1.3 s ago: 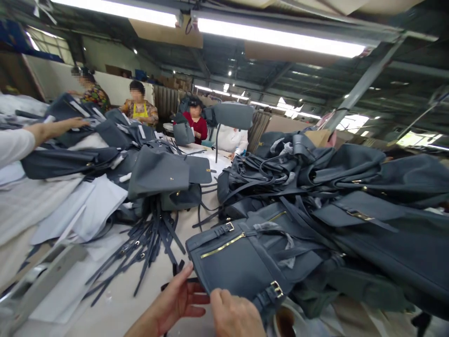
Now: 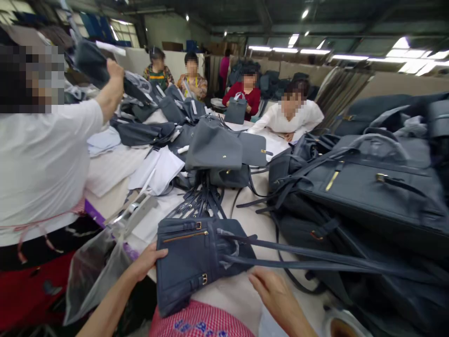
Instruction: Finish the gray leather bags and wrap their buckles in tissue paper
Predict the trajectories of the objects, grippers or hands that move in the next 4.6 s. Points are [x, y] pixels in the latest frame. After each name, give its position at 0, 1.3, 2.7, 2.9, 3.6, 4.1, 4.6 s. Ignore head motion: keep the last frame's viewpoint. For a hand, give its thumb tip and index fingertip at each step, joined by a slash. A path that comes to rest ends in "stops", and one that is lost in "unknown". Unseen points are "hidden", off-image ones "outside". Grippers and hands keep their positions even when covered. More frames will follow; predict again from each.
gray leather backpack with gold clasp: [193, 262] [211, 251] [214, 258] [212, 257] [213, 262] [213, 265] [213, 266]
left hand: [170, 251]/[172, 245] [169, 222]/[172, 224] [187, 252]/[180, 243] [195, 270]/[180, 275] [201, 292]/[207, 289] [205, 285]/[204, 294] [211, 271]/[212, 278]
right hand: [254, 273]/[250, 283] [232, 225]/[240, 232] [222, 258]/[222, 244] [218, 261]/[215, 250] [219, 265]/[211, 259] [218, 268]/[208, 267] [215, 271]/[209, 269]

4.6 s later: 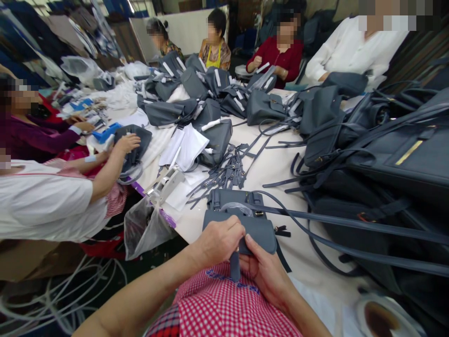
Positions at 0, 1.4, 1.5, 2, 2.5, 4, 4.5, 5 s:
gray leather backpack with gold clasp: [240, 231] [247, 232] [248, 235] [243, 224] [248, 226] [236, 222] stops
left hand: [239, 235]/[239, 241] [221, 229]/[218, 204] [222, 214]/[225, 210] [226, 201]/[229, 204] [228, 204]/[231, 206] [250, 238]/[243, 232] [247, 231]/[245, 234] [238, 226]/[241, 231]
right hand: [243, 234]/[236, 233] [271, 243]/[253, 246] [276, 236]/[259, 239] [265, 228]/[260, 229] [296, 202]/[296, 197] [251, 211]/[249, 217] stops

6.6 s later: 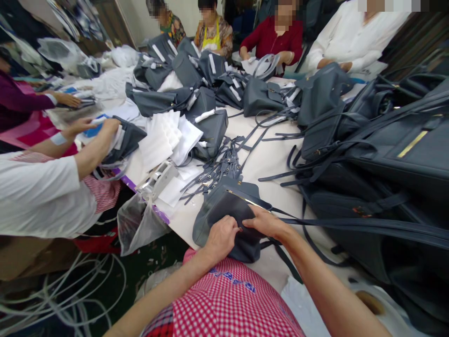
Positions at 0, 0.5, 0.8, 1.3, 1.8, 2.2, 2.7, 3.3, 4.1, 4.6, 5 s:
gray leather backpack with gold clasp: [230, 219] [231, 221] [242, 223] [234, 223] stops
left hand: [236, 227]/[236, 233] [226, 241]/[239, 235] [233, 222]/[248, 211] [263, 232]/[269, 237] [268, 247]/[278, 252] [283, 247]/[283, 256] [282, 251]/[281, 259] [282, 251]/[282, 259] [280, 243]/[280, 252] [283, 249]/[285, 258] [283, 251]/[283, 259]
right hand: [246, 224]/[239, 218] [244, 216]/[240, 211] [234, 229]/[228, 229] [277, 252]/[265, 250] [297, 249]/[284, 243] [294, 254]/[282, 252] [292, 257]/[283, 252] [302, 257]/[295, 258] [289, 259]/[286, 273] [302, 256]/[296, 256] [302, 254]/[298, 261]

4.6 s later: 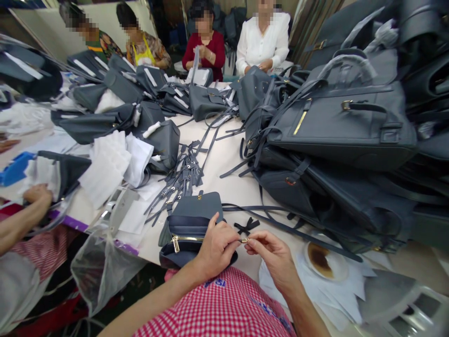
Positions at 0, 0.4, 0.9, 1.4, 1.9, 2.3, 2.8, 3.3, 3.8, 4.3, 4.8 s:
gray leather backpack with gold clasp: [195, 234] [195, 233] [195, 233] [194, 232] [196, 235] [195, 220] [185, 263] [179, 256] [188, 248] [195, 245] [196, 243]
left hand: [238, 240]/[241, 247] [238, 241]/[240, 249] [236, 239]/[237, 247] [233, 235]/[234, 244] [243, 255]/[245, 261] [208, 246]/[220, 245] [140, 227]/[144, 228] [184, 203]/[186, 198] [174, 197]/[179, 193] [175, 204]/[178, 203] [182, 228]/[187, 226]
right hand: [249, 240]/[249, 241] [250, 238]/[251, 245] [249, 236]/[249, 244] [241, 243]/[239, 251] [242, 226]/[236, 229] [212, 205]/[211, 200] [219, 236]/[215, 238] [212, 229]/[206, 229] [275, 285]/[266, 279] [273, 264]/[274, 255] [220, 194]/[215, 196]

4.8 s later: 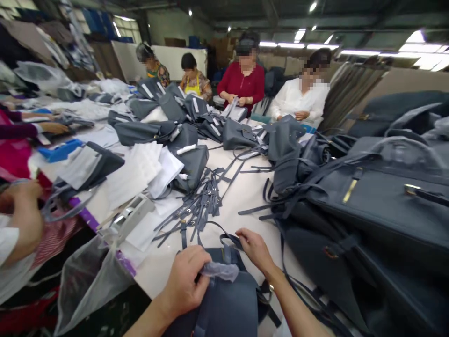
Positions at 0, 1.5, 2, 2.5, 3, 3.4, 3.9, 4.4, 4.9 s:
gray leather backpack with gold clasp: [221, 300] [213, 253] [210, 244] [204, 278] [183, 242] [186, 241] [195, 255] [208, 304] [204, 309]
small gray leather strap tag: hidden hidden hidden hidden [204, 222] [207, 222] [222, 205] [256, 268] [239, 265]
left hand: [206, 271]/[213, 270] [193, 212]/[191, 212] [195, 204]/[193, 204] [192, 251]/[194, 252] [192, 246]/[194, 251] [197, 244]/[199, 248] [194, 247]/[196, 244] [226, 259]/[235, 250] [231, 267]/[242, 255]
right hand: [244, 236]/[236, 235] outside outside [266, 273]/[262, 265] [206, 210]/[208, 207] [212, 213]/[208, 217] [222, 194]/[222, 200] [276, 250]/[272, 248] [241, 277]/[239, 278]

